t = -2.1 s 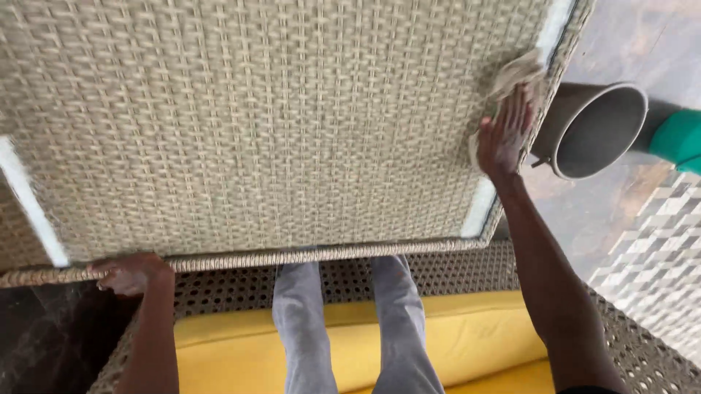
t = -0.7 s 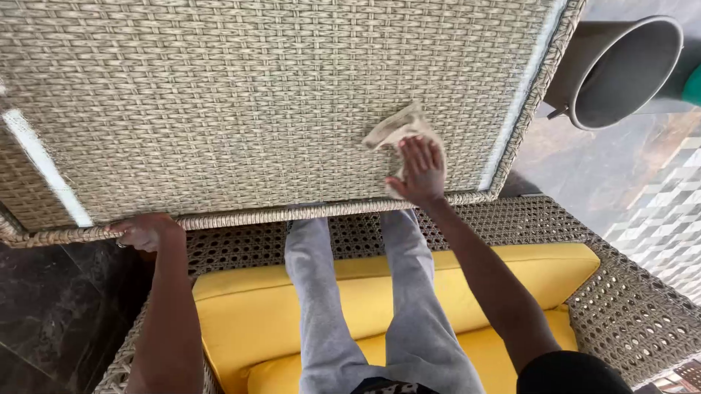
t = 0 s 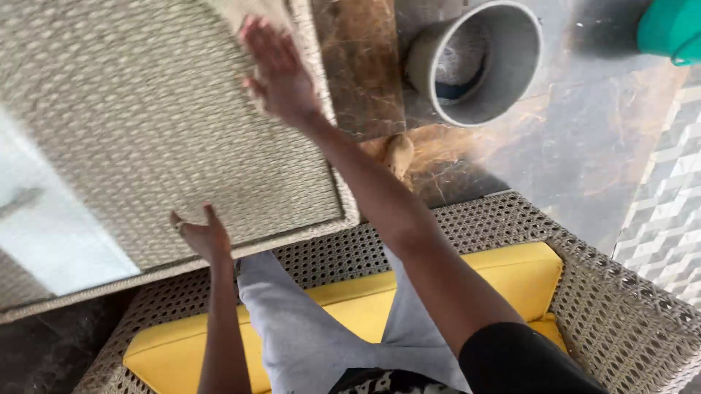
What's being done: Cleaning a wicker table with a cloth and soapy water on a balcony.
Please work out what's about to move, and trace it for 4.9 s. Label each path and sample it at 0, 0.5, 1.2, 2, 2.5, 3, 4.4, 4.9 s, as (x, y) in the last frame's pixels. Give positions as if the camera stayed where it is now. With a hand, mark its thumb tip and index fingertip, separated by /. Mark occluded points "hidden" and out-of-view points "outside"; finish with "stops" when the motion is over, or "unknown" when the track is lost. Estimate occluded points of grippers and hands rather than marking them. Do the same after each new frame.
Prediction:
beige soapy cloth: (250, 22) (417, 108) outside stops
beige terry cloth: hidden hidden hidden hidden (649, 21) (649, 21) (487, 86) (500, 65)
teal plastic bucket: (673, 28) hidden hidden (680, 42) (679, 31) (632, 20) (610, 3) (610, 3)
left hand: (206, 205)/(170, 218) (363, 148)/(310, 148) (398, 68)/(375, 80) (570, 86)/(552, 95) (553, 69)/(533, 78) (607, 41)/(595, 42) (523, 58)/(517, 60) (519, 43)/(520, 52)
right hand: (247, 87)/(249, 42) (443, 121)/(431, 108) (542, 122)/(536, 125) (675, 43)/(659, 42) (624, 41)/(619, 45) (551, 64)/(543, 62) (506, 64)/(504, 66) (557, 23)/(556, 33)

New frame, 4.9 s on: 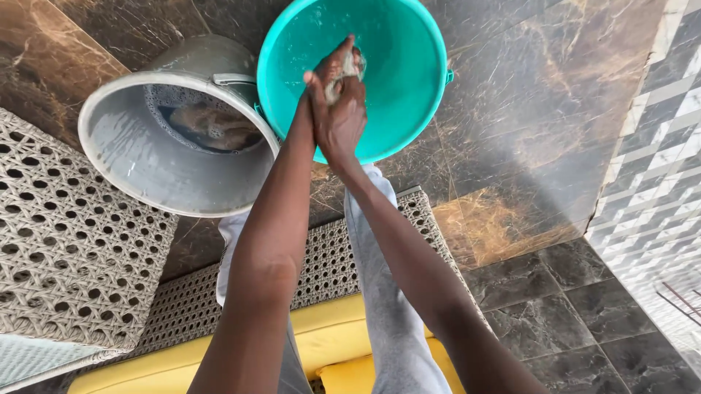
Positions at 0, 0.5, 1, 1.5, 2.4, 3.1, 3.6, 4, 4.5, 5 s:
beige terry cloth: (345, 74) (331, 76) (332, 111) (351, 66) (348, 78) (347, 73) (353, 81) (372, 127) (365, 89) (372, 83)
left hand: (344, 47)/(353, 59) (314, 50)/(293, 44) (333, 49)/(334, 54) (352, 113)/(356, 86) (334, 98)/(341, 73) (342, 83)/(339, 80) (341, 105)/(334, 95) (364, 118)/(377, 101) (355, 104)/(358, 91) (356, 103)/(358, 94)
right hand: (317, 81)/(340, 80) (341, 77)/(352, 58) (325, 136)/(319, 134) (356, 58)/(342, 73) (352, 105)/(355, 81) (349, 110)/(368, 106) (365, 94)/(369, 78) (362, 153)/(381, 154) (368, 117)/(379, 105) (377, 100)/(379, 86)

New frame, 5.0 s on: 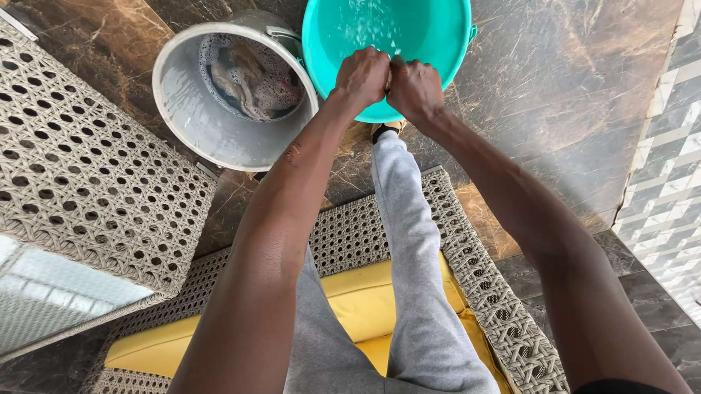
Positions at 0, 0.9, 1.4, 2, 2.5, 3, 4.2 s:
beige terry cloth: (389, 79) (368, 139) (255, 291) (182, 344) (164, 348) (89, 343) (25, 270)
left hand: (375, 88)/(377, 79) (356, 142)/(358, 127) (252, 293)/(257, 270) (178, 351)/(190, 337) (166, 356)/(173, 341) (100, 345)/(100, 338) (46, 296)/(51, 294)
right hand: (394, 84)/(397, 72) (378, 173)/(379, 130) (270, 304)/(262, 291) (174, 346)/(172, 339) (154, 344)/(151, 338) (77, 350)/(75, 340) (43, 278)/(55, 270)

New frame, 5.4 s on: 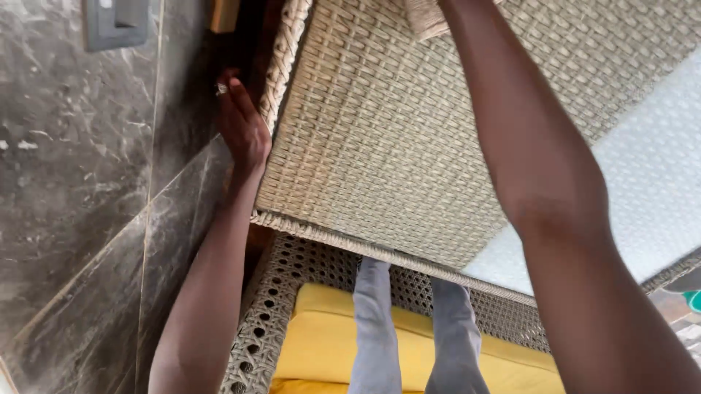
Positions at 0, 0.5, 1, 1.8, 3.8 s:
beige terry cloth: hidden (307, 144) (312, 113) (321, 60) hidden
left hand: (229, 69)/(232, 56) (221, 63)/(225, 57) (213, 47)/(215, 43) (222, 44)/(214, 33) (543, 166)/(626, 118)

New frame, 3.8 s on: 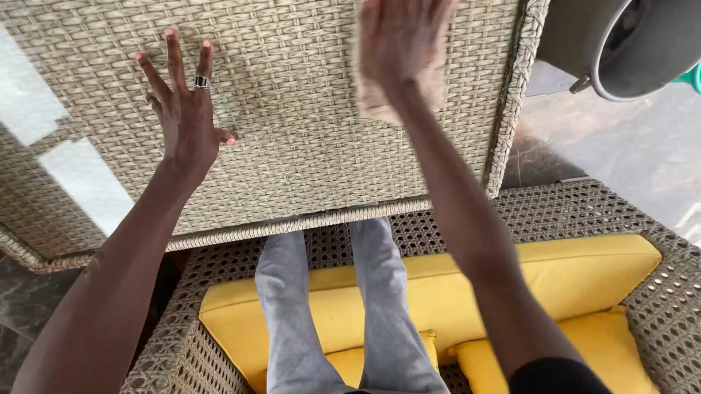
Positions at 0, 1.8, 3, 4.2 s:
beige terry cloth: hidden hidden outside (54, 226)
left hand: (238, 129)/(210, 46) (230, 116)/(246, 63) outside outside

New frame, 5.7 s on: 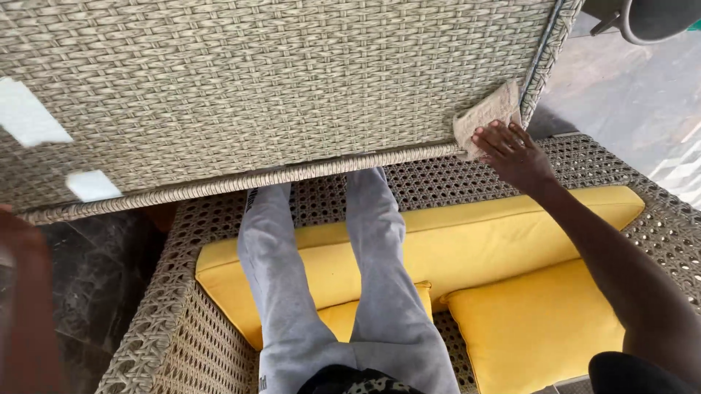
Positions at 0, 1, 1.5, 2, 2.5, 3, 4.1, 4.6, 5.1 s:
beige terry cloth: (489, 120) (487, 121) outside outside outside outside outside (87, 178) (343, 137)
right hand: (474, 159)/(468, 135) (461, 165)/(469, 131) outside outside outside outside (11, 193)/outside (111, 195)/(63, 198) (346, 168)/(328, 150)

